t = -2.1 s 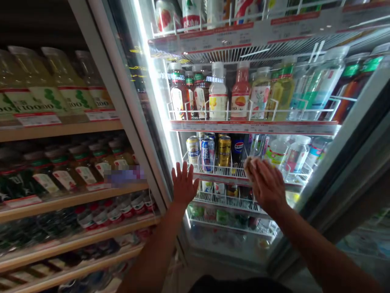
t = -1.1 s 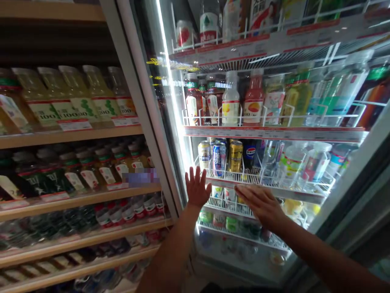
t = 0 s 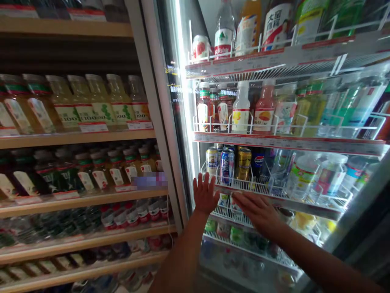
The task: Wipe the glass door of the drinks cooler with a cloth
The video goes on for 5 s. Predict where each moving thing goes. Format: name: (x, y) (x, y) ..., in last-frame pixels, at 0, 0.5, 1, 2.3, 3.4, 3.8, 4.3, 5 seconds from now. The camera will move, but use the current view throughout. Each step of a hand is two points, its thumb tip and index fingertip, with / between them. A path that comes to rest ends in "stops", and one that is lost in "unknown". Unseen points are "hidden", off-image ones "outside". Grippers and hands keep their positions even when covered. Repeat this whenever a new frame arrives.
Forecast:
small beige cloth: (239, 200) (247, 182) (246, 155) (317, 223) (252, 167) (243, 168) (220, 179) (245, 170)
left hand: (218, 189)/(213, 177) (218, 190)/(213, 176) (218, 190)/(214, 177) (211, 195)/(207, 185) (210, 195)/(207, 185) (210, 195)/(207, 185) (208, 196)/(207, 185) (209, 182)/(203, 168)
right hand: (247, 203)/(236, 192) (253, 195)/(245, 183) (248, 174)/(246, 160) (320, 225)/(315, 215) (252, 184)/(248, 171) (246, 186)/(240, 172) (225, 187)/(214, 175) (249, 182)/(242, 169)

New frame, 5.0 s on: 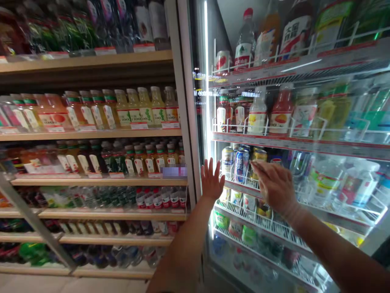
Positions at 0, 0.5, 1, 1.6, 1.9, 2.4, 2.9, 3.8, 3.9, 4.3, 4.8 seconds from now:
small beige cloth: (256, 167) (246, 172) (240, 137) (250, 179) (282, 175) (291, 203) (348, 197) (277, 179) (256, 192) (229, 186) (235, 187)
left hand: (223, 177)/(218, 163) (224, 175)/(219, 163) (226, 176)/(219, 162) (225, 176)/(219, 162) (225, 176)/(218, 162) (226, 176)/(219, 161) (227, 176)/(217, 161) (220, 187)/(213, 173) stops
right hand: (259, 178)/(252, 164) (252, 181)/(243, 166) (242, 155)/(235, 137) (258, 185)/(248, 170) (285, 188)/(279, 173) (302, 209)/(291, 196) (351, 212)/(347, 196) (274, 196)/(273, 183) (259, 201)/(252, 188) (231, 195)/(223, 186) (239, 192)/(230, 178)

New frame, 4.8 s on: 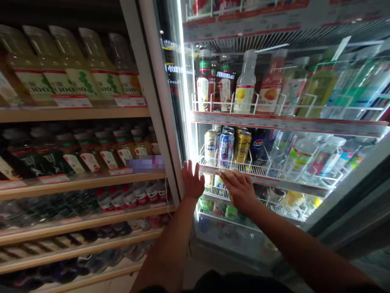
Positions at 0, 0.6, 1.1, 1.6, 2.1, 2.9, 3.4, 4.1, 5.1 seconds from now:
small beige cloth: (224, 175) (227, 160) (286, 190) (300, 201) (260, 176) (195, 179) (208, 172) (256, 186) hidden
left hand: (203, 175)/(197, 163) (198, 181)/(193, 167) (209, 174)/(200, 160) (209, 175)/(200, 161) (203, 179)/(200, 165) (196, 187)/(189, 170) (195, 184)/(189, 168) (205, 175)/(200, 164) unknown
right hand: (228, 179)/(218, 166) (228, 176)/(221, 163) (292, 196)/(288, 186) (308, 207)/(303, 198) (262, 183)/(257, 173) (200, 185)/(186, 177) (213, 180)/(201, 170) (264, 190)/(255, 181) unknown

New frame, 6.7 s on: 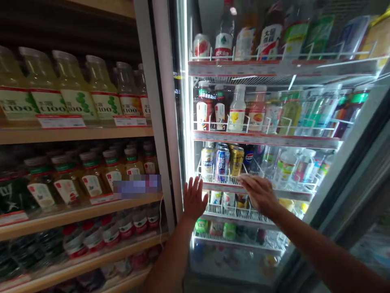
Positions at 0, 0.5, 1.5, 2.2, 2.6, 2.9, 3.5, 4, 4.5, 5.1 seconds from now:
small beige cloth: (243, 180) (316, 155) (257, 166) (217, 136) (232, 145) (267, 142) (270, 189) (308, 181) (321, 175) (274, 177)
left hand: (206, 192)/(202, 180) (205, 188)/(202, 179) (205, 189)/(202, 180) (205, 191)/(201, 180) (205, 191)/(201, 180) (205, 190)/(201, 180) (228, 172)/(230, 158) unknown
right hand: (247, 187)/(239, 178) (311, 168)/(316, 155) (266, 169)/(261, 157) (222, 149)/(214, 132) (235, 157)/(229, 143) (265, 159)/(264, 146) (281, 193)/(271, 184) (308, 189)/(307, 179) (315, 184)/(321, 173) (277, 185)/(275, 174)

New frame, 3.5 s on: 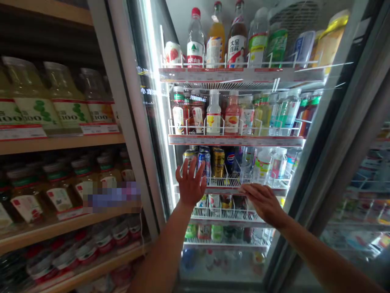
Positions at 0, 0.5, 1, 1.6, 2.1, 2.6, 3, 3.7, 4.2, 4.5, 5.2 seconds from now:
small beige cloth: (244, 190) (278, 180) (288, 173) (246, 178) (225, 183) (228, 172) (224, 174) (216, 194) (218, 173) (203, 182) (201, 184)
right hand: (254, 193)/(243, 185) (279, 187)/(276, 178) (284, 182)/(287, 172) (250, 185)/(246, 175) (232, 187)/(224, 178) (231, 181)/(225, 172) (228, 183)/(221, 174) (223, 196)/(214, 188) (222, 182)/(216, 172) (213, 187)/(201, 177) (212, 190)/(199, 183)

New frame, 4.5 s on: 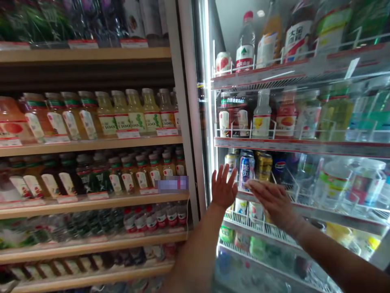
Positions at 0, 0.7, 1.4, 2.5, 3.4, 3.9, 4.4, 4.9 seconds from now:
small beige cloth: (250, 186) (248, 187) (261, 161) (268, 167) (239, 167) (212, 198) (259, 212) (335, 203)
left hand: (235, 183)/(235, 169) (230, 180)/(229, 166) (227, 179)/(224, 166) (232, 182)/(229, 168) (220, 190)/(214, 174) (205, 198)/(202, 180) (238, 196)/(238, 180) (244, 187)/(244, 174)
right hand: (260, 192)/(248, 179) (259, 196)/(246, 186) (260, 179)/(252, 166) (270, 186)/(261, 172) (245, 180)/(235, 169) (217, 202)/(209, 198) (267, 215)/(254, 208) (351, 215)/(332, 201)

